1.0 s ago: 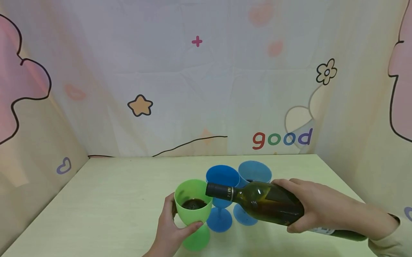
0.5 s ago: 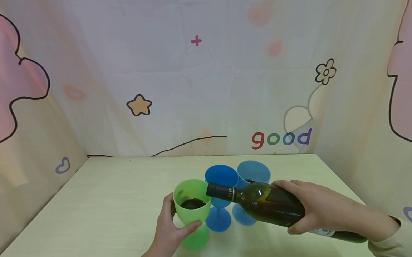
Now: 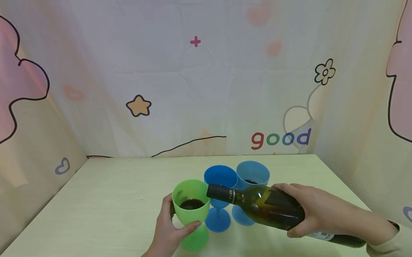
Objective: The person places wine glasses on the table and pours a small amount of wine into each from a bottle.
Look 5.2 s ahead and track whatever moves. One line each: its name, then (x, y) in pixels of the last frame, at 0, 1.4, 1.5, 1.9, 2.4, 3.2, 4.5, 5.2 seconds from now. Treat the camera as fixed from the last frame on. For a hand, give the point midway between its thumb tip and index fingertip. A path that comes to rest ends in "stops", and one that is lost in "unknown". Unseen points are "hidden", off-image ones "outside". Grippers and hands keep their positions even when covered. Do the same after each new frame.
green plastic wine goblet: (192, 213) (191, 212) (191, 213) (189, 212) (187, 207) (185, 202) stops
dark green wine bottle: (284, 211) (298, 202) (300, 200) (306, 188) (312, 176) (317, 165) (324, 168) (324, 168)
left hand: (194, 200) (193, 199) (193, 199) (192, 198) (190, 194) (187, 190) stops
right hand: (273, 206) (289, 197) (290, 194) (297, 183) (303, 174) (307, 160) (313, 164) (313, 164)

